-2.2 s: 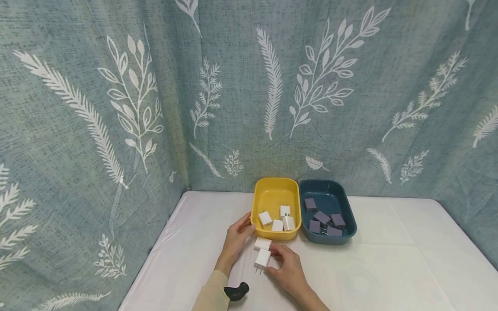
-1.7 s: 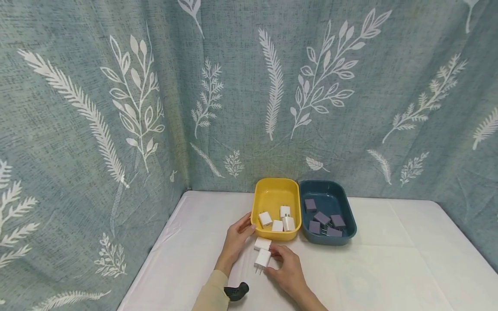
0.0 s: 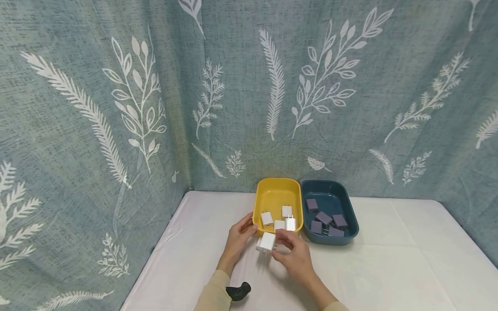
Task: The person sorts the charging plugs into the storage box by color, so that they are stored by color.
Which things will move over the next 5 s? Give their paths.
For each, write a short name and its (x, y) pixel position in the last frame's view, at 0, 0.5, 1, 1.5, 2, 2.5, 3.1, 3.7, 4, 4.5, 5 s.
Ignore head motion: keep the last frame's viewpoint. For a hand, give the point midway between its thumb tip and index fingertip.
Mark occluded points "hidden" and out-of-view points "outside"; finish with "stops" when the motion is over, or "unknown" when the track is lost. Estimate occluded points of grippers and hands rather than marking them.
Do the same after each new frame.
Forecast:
white charging plug: (267, 242) (269, 232) (271, 224) (270, 211) (266, 227) stops
right hand: (262, 239) (264, 229) (265, 222) (265, 209) (271, 208) (269, 212) (266, 222) (262, 234) (262, 238) (261, 242) (258, 243)

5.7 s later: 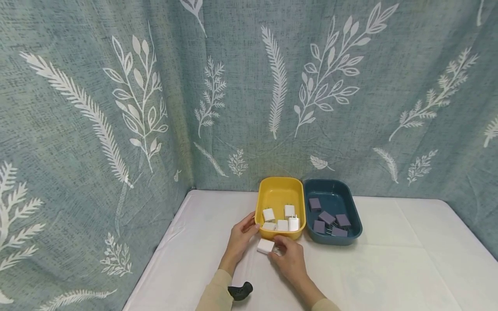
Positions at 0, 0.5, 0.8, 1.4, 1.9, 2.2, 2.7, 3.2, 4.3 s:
white charging plug: (265, 246) (268, 246) (268, 247) (270, 240) (273, 227) (275, 218) (278, 204) (280, 195) (277, 212)
right hand: (261, 243) (264, 244) (265, 245) (266, 238) (269, 226) (271, 218) (273, 203) (276, 194) (288, 202)

